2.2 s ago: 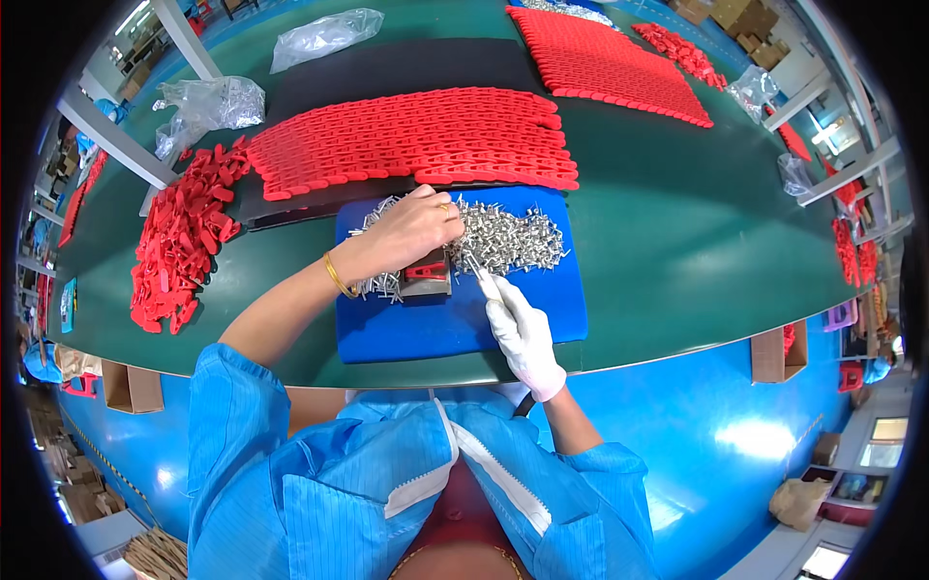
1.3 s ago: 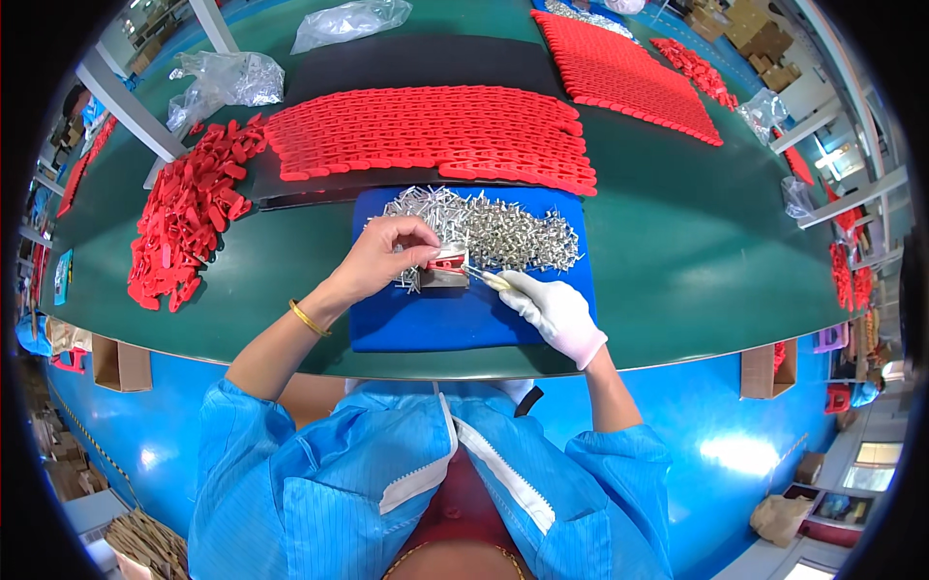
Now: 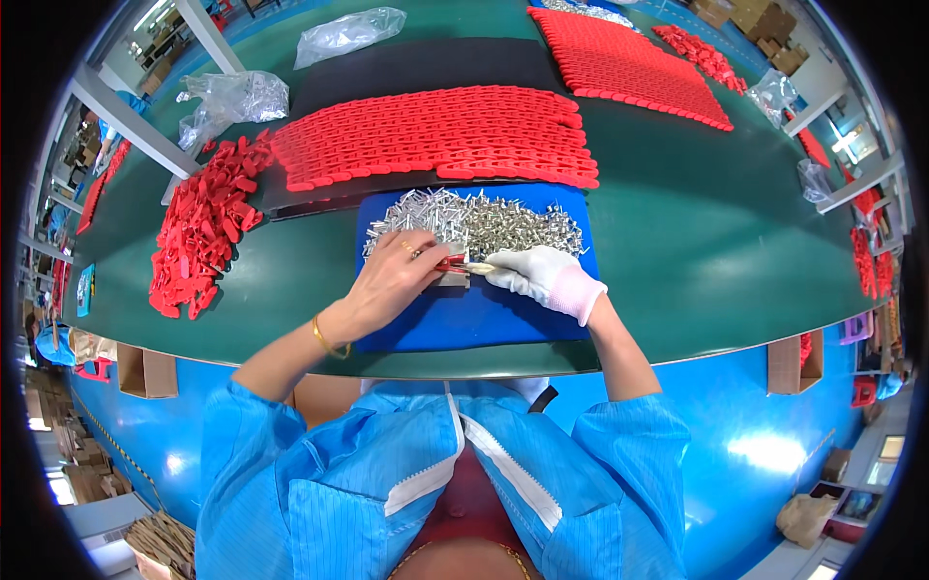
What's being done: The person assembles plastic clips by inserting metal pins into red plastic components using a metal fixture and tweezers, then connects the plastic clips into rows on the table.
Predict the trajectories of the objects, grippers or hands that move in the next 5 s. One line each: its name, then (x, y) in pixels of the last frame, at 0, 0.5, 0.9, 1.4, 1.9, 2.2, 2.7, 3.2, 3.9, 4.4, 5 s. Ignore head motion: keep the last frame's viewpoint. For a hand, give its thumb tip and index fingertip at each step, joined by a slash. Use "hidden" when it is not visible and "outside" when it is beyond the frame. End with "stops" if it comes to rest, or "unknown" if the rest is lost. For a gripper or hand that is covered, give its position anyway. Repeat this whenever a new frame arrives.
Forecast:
metal tweezers with cream grip: (478, 268) (480, 268) (480, 267) (485, 268) (475, 303) (478, 306) (477, 305) (475, 315) (477, 369) (528, 281) (479, 278)
red plastic clip: (451, 264) (455, 263) (454, 264) (450, 266) (451, 298) (448, 306) (446, 304) (445, 313) (435, 369) (373, 298) (366, 307)
left hand: (441, 273)/(452, 258) (440, 287)/(449, 261) (437, 285)/(447, 258) (440, 277)/(443, 238) (444, 307)/(455, 295) (435, 319)/(449, 298) (438, 314)/(442, 299) (436, 323)/(438, 314) (434, 377)/(440, 359) (358, 279)/(401, 305) (370, 320)/(382, 295)
right hand: (493, 277)/(501, 273) (498, 284)/(501, 266) (500, 282)/(501, 264) (507, 288)/(506, 261) (502, 318)/(494, 286) (500, 323)/(491, 292) (494, 322)/(491, 289) (491, 332)/(486, 299) (501, 364)/(497, 335) (531, 303)/(532, 276) (483, 304)/(485, 279)

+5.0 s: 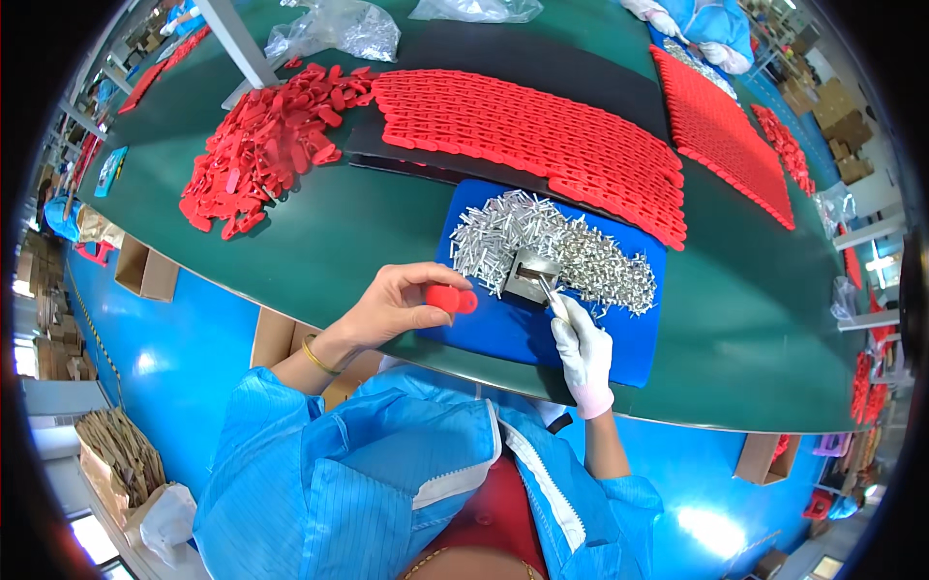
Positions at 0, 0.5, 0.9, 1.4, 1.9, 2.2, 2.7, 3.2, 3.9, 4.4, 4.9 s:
metal tweezers with cream grip: (555, 300) (565, 302) (566, 303) (562, 304) (555, 301) (578, 301) (611, 304) (673, 318) (654, 315) (580, 324) (559, 321)
red plastic clip: (450, 299) (369, 219) hidden hidden hidden hidden hidden hidden hidden hidden hidden
red plastic clip: (565, 188) (565, 188) (565, 188) (564, 210) (564, 234) (563, 249) (545, 285) (560, 295) (553, 285) stops
left hand: (451, 314)/(469, 291) (373, 238)/(372, 202) (403, 230)/(417, 218) (551, 192)/(562, 184) (547, 180)/(549, 176) (533, 244)/(527, 239) (518, 281)/(517, 276) (531, 310)/(555, 296) (594, 319)/(598, 317) (544, 292)/(547, 295) (536, 287)/(540, 298)
right hand: (552, 327)/(558, 302) (557, 323)/(566, 299) (559, 326)/(567, 302) (553, 324)/(564, 296) (547, 326)/(557, 295) (562, 322)/(572, 292) (598, 317)/(592, 298) (661, 334)/(650, 311) (634, 334)/(633, 314) (571, 352)/(584, 322) (552, 352)/(567, 321)

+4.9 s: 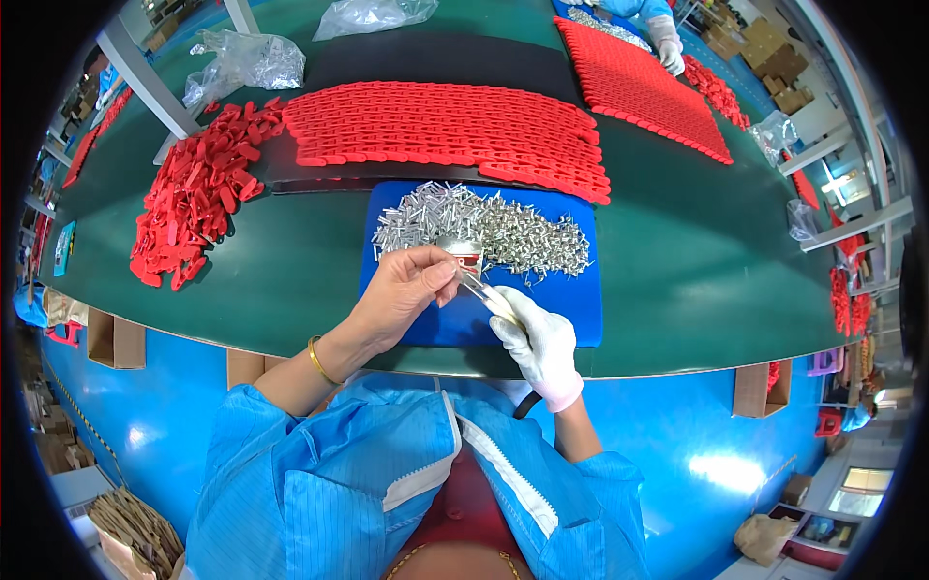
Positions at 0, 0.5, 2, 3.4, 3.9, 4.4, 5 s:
metal tweezers with cream grip: (491, 297) (494, 299) (487, 296) (488, 296) (462, 300) (531, 273) (496, 286)
left hand: (452, 268)/(460, 278) (461, 277)/(464, 287) (448, 263)/(450, 272) (450, 278)/(459, 279) (466, 270)/(487, 265) (401, 286)/(408, 270) (412, 285)/(411, 278)
right hand: (491, 329)/(499, 295) (489, 327)/(499, 292) (488, 320)/(499, 286) (511, 309)/(514, 291) (444, 329)/(457, 295) (520, 298)/(515, 277) (501, 308)/(501, 286)

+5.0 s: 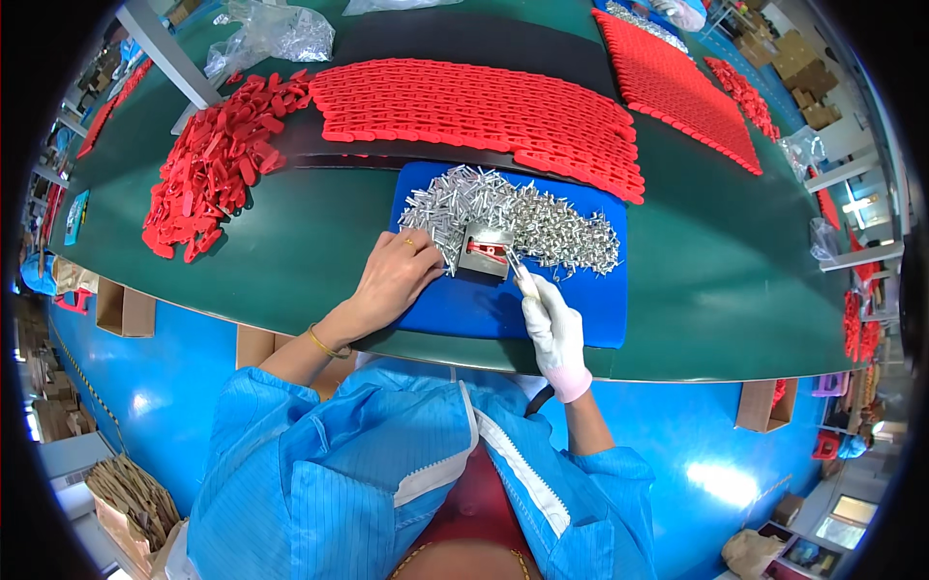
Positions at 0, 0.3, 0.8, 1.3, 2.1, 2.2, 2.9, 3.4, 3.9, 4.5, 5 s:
metal tweezers with cream grip: (523, 278) (537, 273) (514, 261) stops
left hand: (436, 270)/(435, 263) (459, 262)/(463, 254) (479, 253)/(481, 249) (477, 257)/(491, 250) (468, 270)/(491, 248) (465, 271)/(489, 248) (466, 271)/(493, 245) (466, 270)/(493, 242) (469, 272)/(489, 245) (470, 275)/(490, 245) (475, 268)/(489, 241)
right hand: (526, 301)/(527, 278) (546, 292)/(546, 282) (533, 277)/(538, 273) (528, 277)/(535, 272) (528, 278)/(542, 274) (529, 278)/(541, 274) (531, 277)/(545, 272) (531, 275)/(543, 269) (528, 273)/(541, 268) (529, 279)/(538, 274) (533, 274)/(548, 267)

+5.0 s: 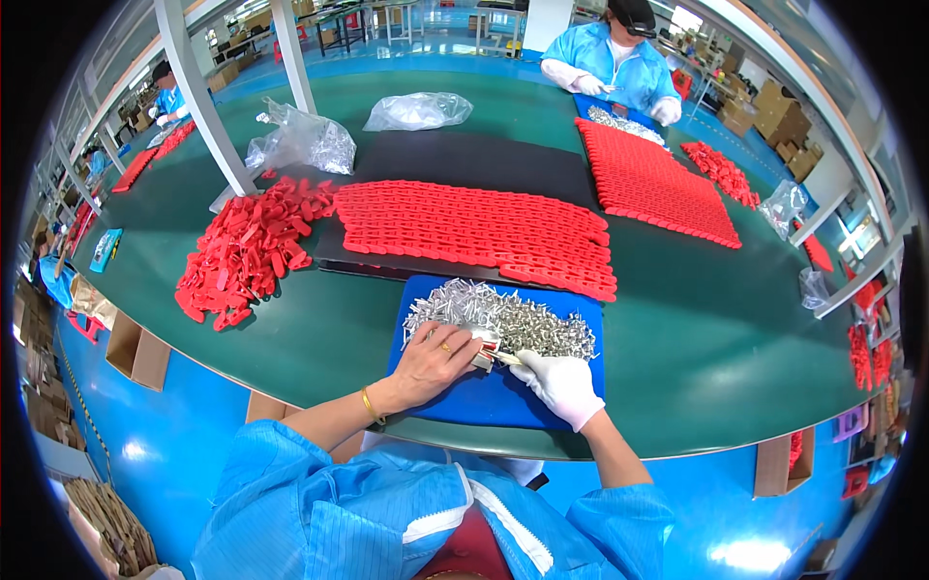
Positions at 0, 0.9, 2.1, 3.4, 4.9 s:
metal tweezers with cream grip: (507, 358) (521, 373) (509, 380) (498, 389) (530, 361)
red plastic clip: (488, 349) (492, 363) (468, 369) (465, 380) (351, 291)
left hand: (469, 365)/(480, 341) (471, 365)/(496, 354) (464, 384)/(484, 358) (464, 388)/(466, 388) (334, 281)/(360, 277)
right hand: (519, 370)/(533, 363) (529, 392)/(535, 378) (515, 400)/(522, 376) (512, 398)/(530, 379) (520, 376)/(521, 369)

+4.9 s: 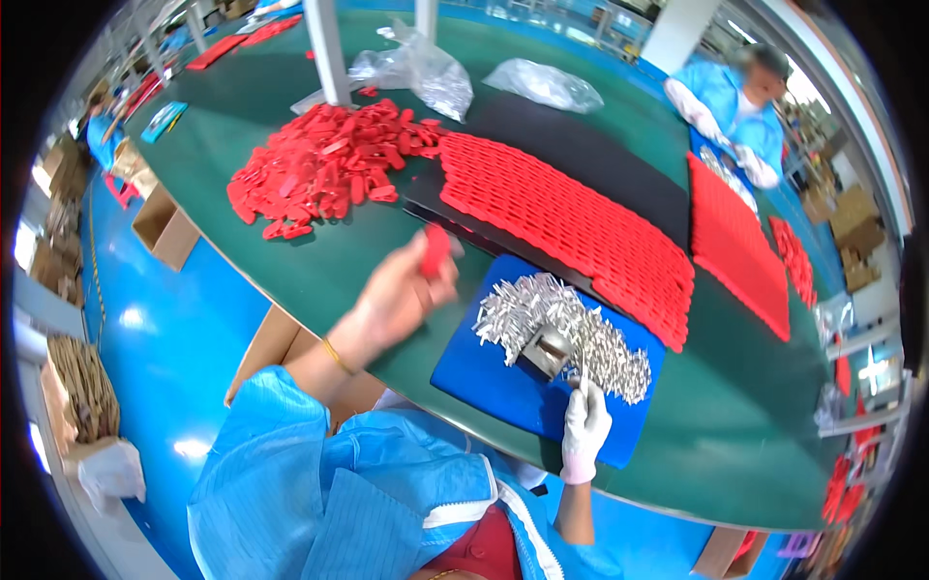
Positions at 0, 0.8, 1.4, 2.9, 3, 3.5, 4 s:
metal tweezers with cream grip: (584, 380) (559, 377) (555, 380) (552, 381) (552, 380) (546, 380) (676, 376)
left hand: (420, 235)/(448, 240) (531, 512)/(539, 525) (582, 490)/(594, 505) (576, 497)/(588, 513) (543, 472)/(553, 488) (528, 417)/(542, 425) (395, 352)/(413, 346)
right hand: (570, 392)/(571, 383) (547, 393)/(562, 380) (550, 395)/(563, 383) (542, 397)/(559, 383) (540, 396)/(557, 382) (538, 397)/(557, 382) (657, 378)/(651, 373)

